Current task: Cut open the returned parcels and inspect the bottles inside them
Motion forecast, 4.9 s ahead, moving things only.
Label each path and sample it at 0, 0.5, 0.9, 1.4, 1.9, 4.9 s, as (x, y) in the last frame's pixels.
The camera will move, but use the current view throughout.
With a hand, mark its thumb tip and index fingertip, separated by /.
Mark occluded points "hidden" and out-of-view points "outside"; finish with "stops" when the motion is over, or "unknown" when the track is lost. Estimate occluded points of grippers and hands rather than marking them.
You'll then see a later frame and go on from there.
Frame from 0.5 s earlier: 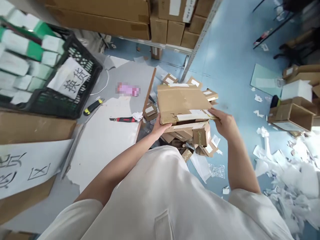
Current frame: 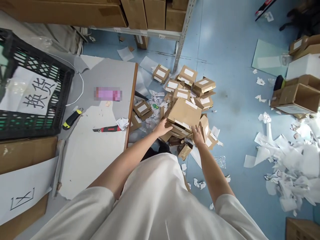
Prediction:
opened empty cardboard box: (184, 116) (174, 120) (154, 155) hidden hidden hidden
taped cardboard parcel: hidden hidden hidden (165, 182) (165, 182) outside
left hand: (172, 128)/(166, 118) (121, 145)/(117, 141) (80, 217)/(77, 212) outside outside/(177, 238) outside
right hand: (194, 133)/(192, 127) (179, 119)/(185, 110) (93, 138)/(92, 125) outside (140, 236)/(141, 231) outside

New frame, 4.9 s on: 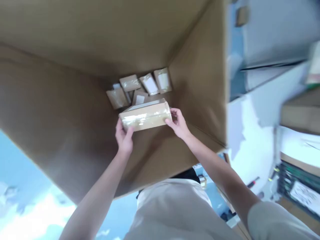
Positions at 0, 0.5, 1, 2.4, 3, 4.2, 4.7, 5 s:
taped cardboard parcel: (146, 115) (318, 130) (276, 120) hidden hidden hidden hidden hidden
left hand: (133, 126)/(124, 115) (279, 147)/(265, 123) (258, 141)/(240, 119) (152, 119)/(148, 118) (151, 119)/(146, 118) (147, 118)/(145, 115) (148, 117)/(145, 115) unknown
right hand: (166, 120)/(169, 111) outside/(316, 115) (285, 117)/(286, 108) (162, 112)/(161, 109) (157, 113)/(154, 107) unknown

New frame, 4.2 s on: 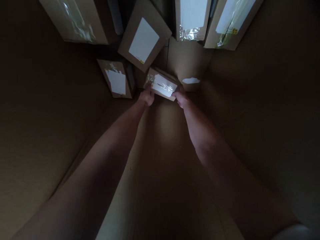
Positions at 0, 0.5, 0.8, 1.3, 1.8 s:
taped parcel with wide white labels: (162, 85) (166, 83) (172, 103) hidden hidden

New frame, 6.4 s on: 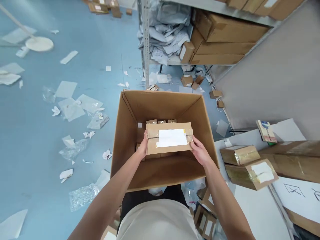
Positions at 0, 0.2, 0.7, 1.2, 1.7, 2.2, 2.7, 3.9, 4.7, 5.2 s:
taped parcel with white and yellow labels: (170, 138) (187, 152) (238, 183) outside outside (272, 227) (280, 231) (284, 230) (284, 234) (278, 230)
left hand: (146, 131)/(157, 132) (163, 151)/(165, 140) (225, 191)/(208, 168) outside/(293, 204) outside/(287, 217) (270, 226)/(263, 201) (277, 212)/(264, 203) (277, 221)/(264, 212) (280, 210)/(266, 207) (263, 218)/(256, 208)
right hand: (191, 143)/(189, 134) (211, 163)/(205, 146) (271, 204)/(254, 174) outside outside outside outside outside outside unknown

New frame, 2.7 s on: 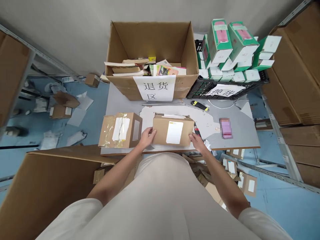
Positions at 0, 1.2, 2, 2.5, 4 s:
left hand: (156, 131)/(156, 130) (158, 139)/(158, 137) (156, 128)/(157, 132) (160, 143)/(160, 137) (160, 142)/(158, 143)
right hand: (189, 136)/(186, 136) (188, 139)/(187, 138) (194, 130)/(189, 132) unknown

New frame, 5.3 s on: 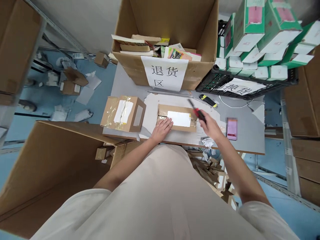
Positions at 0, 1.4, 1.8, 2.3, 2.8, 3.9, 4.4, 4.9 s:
red and black utility knife: hidden (172, 117) (208, 121) (219, 129) (213, 123) (201, 140) (191, 141) (197, 124)
left hand: (170, 130)/(174, 123) (169, 129)/(173, 124) (170, 130)/(173, 124) (171, 131)/(170, 119) (167, 128)/(158, 108) (161, 138)/(157, 124) (160, 133)/(160, 125) (162, 122)/(160, 117)

